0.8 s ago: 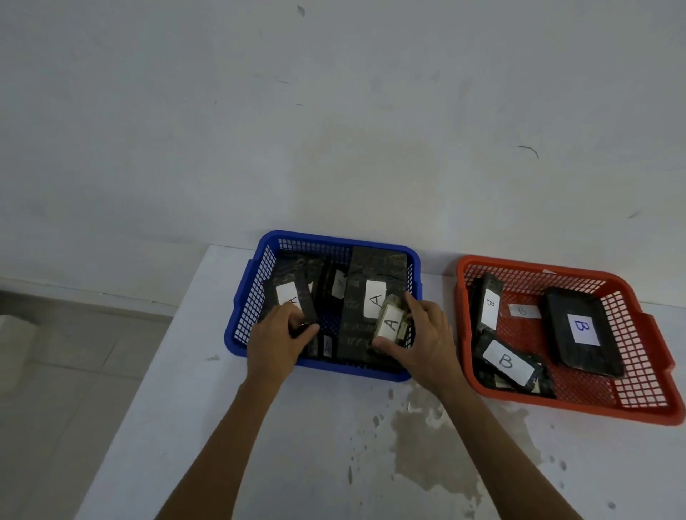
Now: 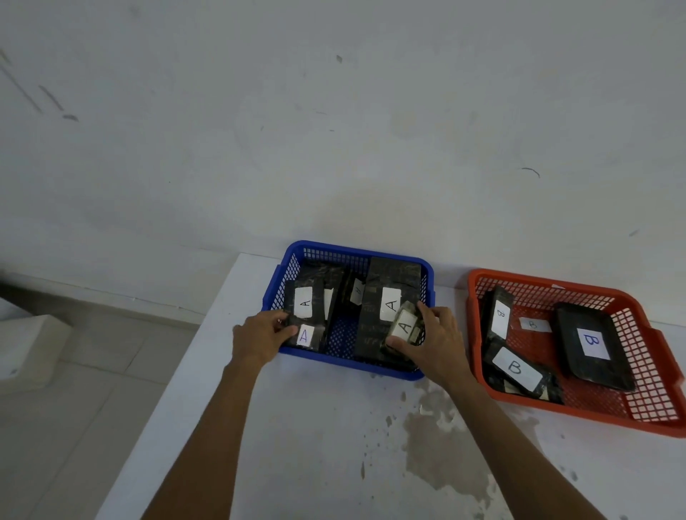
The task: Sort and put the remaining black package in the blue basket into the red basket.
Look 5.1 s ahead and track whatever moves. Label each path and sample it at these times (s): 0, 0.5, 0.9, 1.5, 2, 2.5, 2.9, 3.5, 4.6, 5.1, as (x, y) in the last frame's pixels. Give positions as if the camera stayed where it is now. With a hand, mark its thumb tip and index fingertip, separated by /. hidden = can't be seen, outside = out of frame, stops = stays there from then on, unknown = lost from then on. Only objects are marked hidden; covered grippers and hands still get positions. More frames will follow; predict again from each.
small wrapped package with cream A label: (404, 326) (367, 320) (338, 337) (343, 331) stops
flat black package with A label: (304, 301) (304, 301) (304, 301) (306, 299) (312, 282) (339, 260) (324, 267) (317, 272) stops
rectangular black package with white B label: (516, 368) (516, 368) (516, 368) (516, 368) (516, 368) (516, 368) (516, 368) (516, 368) (638, 388) (635, 407)
left hand: (292, 327)/(284, 320) (310, 326)/(303, 315) (304, 328)/(304, 315) (315, 298)/(293, 288) (313, 272)/(307, 270) (289, 264)/(283, 254) (286, 299)/(272, 281) (291, 287)/(286, 271) (524, 363)/(519, 348) (529, 384)/(529, 368)
right hand: (389, 336)/(421, 301) (373, 308)/(379, 292) (339, 314)/(341, 304) (349, 322)/(359, 299) (355, 310)/(364, 292) (353, 258)/(361, 250) (335, 270)/(346, 267) (332, 262)/(342, 258) (637, 377)/(632, 367) (614, 387)/(610, 377)

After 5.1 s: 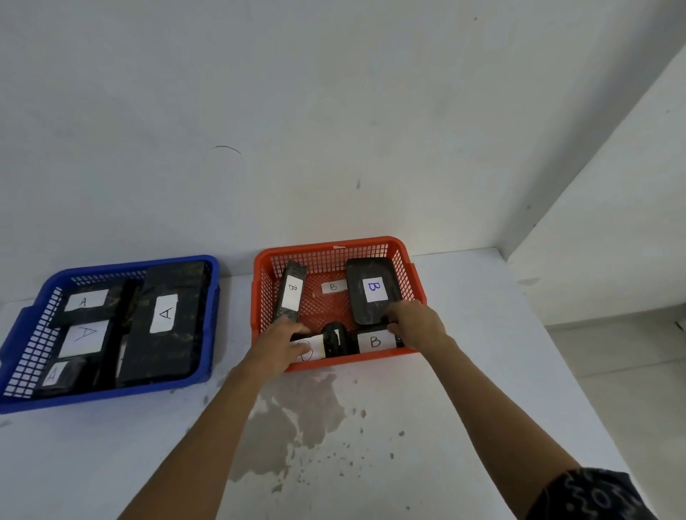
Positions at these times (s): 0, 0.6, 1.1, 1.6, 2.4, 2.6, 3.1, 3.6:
rectangular black package with white B label: (376, 340) (369, 328) stops
black package with yellowish B label: (319, 344) (313, 318) (350, 278) (317, 288) (335, 284) (327, 284) (341, 282) (303, 294)
long narrow black package with B label: (290, 293) (290, 293) (293, 295) (287, 297) (278, 276) (285, 285) (292, 298) (278, 297)
left hand: (310, 347)/(314, 332) (309, 314)/(310, 306) (294, 285)/(290, 271) (284, 303)/(280, 286) (268, 275)/(262, 272) (279, 284)/(270, 273) (284, 295)/(282, 273) (285, 315)/(270, 287)
right hand: (387, 324)/(388, 315) (353, 305)/(353, 306) (364, 283)/(374, 284) (321, 295)/(334, 293) (344, 294)/(351, 293) (334, 292)/(342, 292) (351, 293)/(357, 291) (308, 307)/(315, 294)

